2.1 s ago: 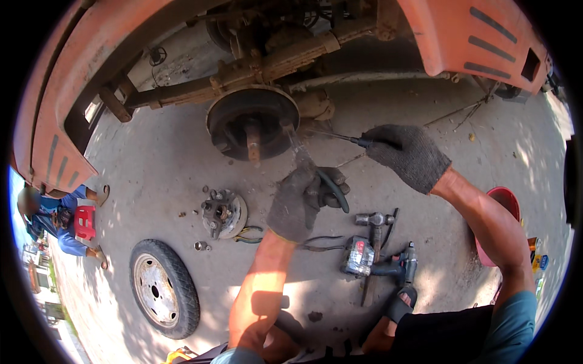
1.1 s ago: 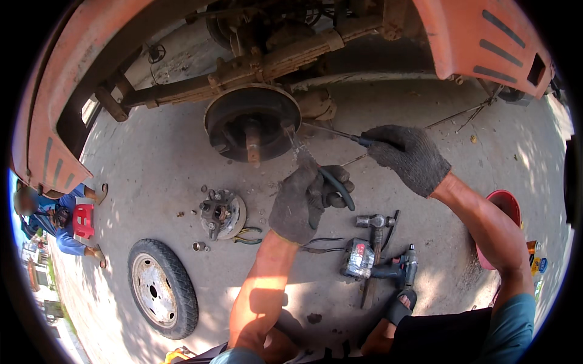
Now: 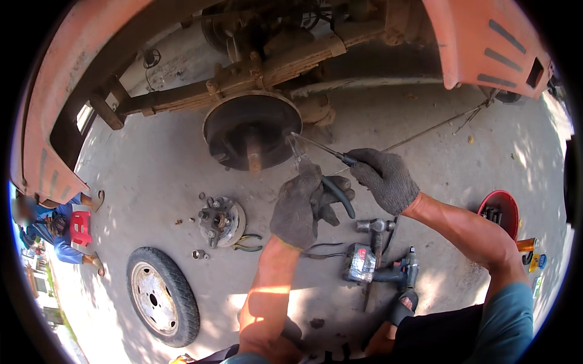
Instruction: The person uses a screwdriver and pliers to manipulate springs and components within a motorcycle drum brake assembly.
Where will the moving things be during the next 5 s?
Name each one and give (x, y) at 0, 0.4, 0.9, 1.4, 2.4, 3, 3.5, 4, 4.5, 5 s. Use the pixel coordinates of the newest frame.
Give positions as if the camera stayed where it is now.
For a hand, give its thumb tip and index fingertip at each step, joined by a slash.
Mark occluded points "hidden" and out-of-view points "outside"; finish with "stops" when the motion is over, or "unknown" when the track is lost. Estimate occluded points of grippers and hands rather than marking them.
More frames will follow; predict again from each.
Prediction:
black-handled screwdriver: (338, 156) (336, 162) (331, 156) (330, 166) (339, 153) (340, 148) (335, 156) (334, 158) (333, 152) (327, 158)
left hand: (311, 168)/(325, 176) (312, 168)/(323, 184) (310, 172)/(325, 179) (309, 171)/(318, 185) (307, 170)/(322, 180) (308, 167)/(310, 195) (303, 173)/(310, 191) (309, 172)/(321, 181) (308, 171)/(318, 184) (309, 170)/(325, 179)
right hand: (353, 167)/(350, 154) (350, 172)/(345, 168) (345, 167)/(338, 164) (348, 177)/(341, 172) (354, 167)/(351, 155) (358, 162)/(356, 147) (348, 167)/(343, 161) (348, 172)/(341, 155) (349, 166)/(340, 156) (342, 170)/(334, 154)

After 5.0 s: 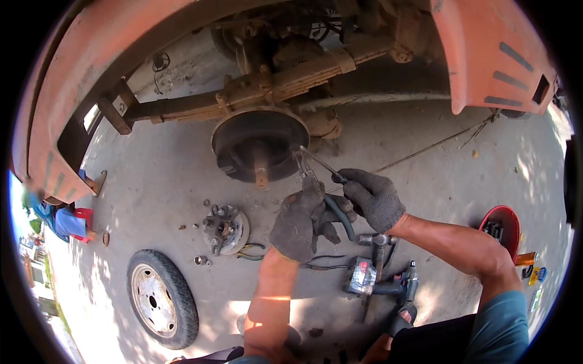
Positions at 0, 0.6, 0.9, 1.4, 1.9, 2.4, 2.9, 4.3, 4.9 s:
black-handled screwdriver: (336, 173) (341, 165) (348, 155) (350, 144) (347, 140) (347, 148) (356, 141) (354, 144) (348, 160)
right hand: (350, 185)/(343, 169) (357, 175)/(348, 167) (365, 166)/(358, 150) (366, 151)/(357, 135) (364, 146)/(356, 133) (361, 152)/(354, 136) (370, 151)/(363, 134) (367, 153)/(362, 138) (357, 168)/(353, 154)

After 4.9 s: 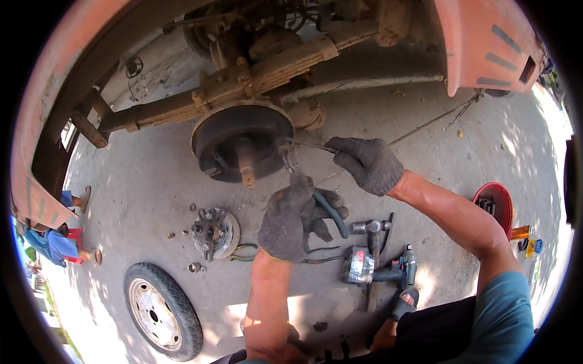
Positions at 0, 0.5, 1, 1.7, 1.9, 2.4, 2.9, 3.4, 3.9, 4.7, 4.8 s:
black-handled screwdriver: (331, 150) (329, 155) (326, 145) (327, 153) (330, 138) (328, 153) (324, 162) (328, 136) (325, 138) (324, 155) (322, 156)
left hand: (308, 183)/(319, 186) (302, 189)/(316, 189) (305, 183)/(317, 189) (303, 187)/(319, 186) (306, 184)/(320, 183) (307, 180)/(320, 181) (298, 173)/(316, 187) (301, 180)/(316, 191) stops
right hand: (341, 158)/(335, 143) (338, 165)/(330, 149) (337, 154)/(327, 137) (338, 161)/(334, 153) (339, 148)/(334, 133) (332, 168)/(328, 152) (328, 177)/(324, 166) (339, 145)/(333, 131) (332, 152)/(324, 134) (330, 165)/(324, 149) (327, 166)/(321, 149)

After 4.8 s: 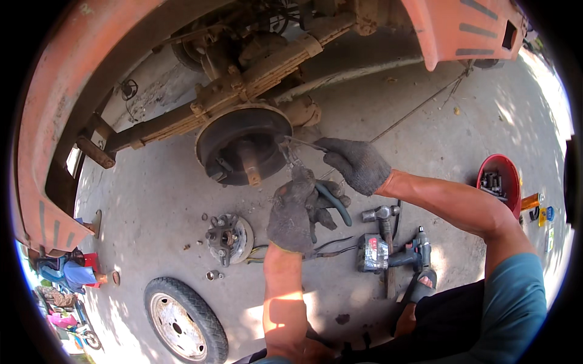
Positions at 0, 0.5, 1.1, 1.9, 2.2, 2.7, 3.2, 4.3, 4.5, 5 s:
pliers with dark green handles: (310, 179) (311, 181) (311, 179) (308, 182) (310, 180) (312, 180) (308, 180) (303, 184) (303, 184) (323, 183)
black-handled screwdriver: (323, 149) (325, 159) (324, 157) (328, 132) (335, 128) (335, 128) (329, 144) (301, 107) (304, 103) (371, 168)
left hand: (305, 174)/(320, 183) (308, 175)/(321, 182) (309, 176)/(324, 180) (306, 171)/(324, 185) (307, 172)/(322, 184) (308, 173)/(321, 180) (305, 179)/(319, 180) (302, 178)/(317, 186) (301, 179)/(313, 188) (336, 195)/(335, 193)
right hand: (329, 158)/(321, 143) (334, 179)/(329, 167) (331, 167)/(325, 160) (337, 140)/(328, 125) (345, 134)/(340, 120) (345, 133)/(341, 120) (338, 153)/(335, 145) (326, 82)/(313, 82) (336, 86)/(321, 86) (378, 172)/(378, 167)

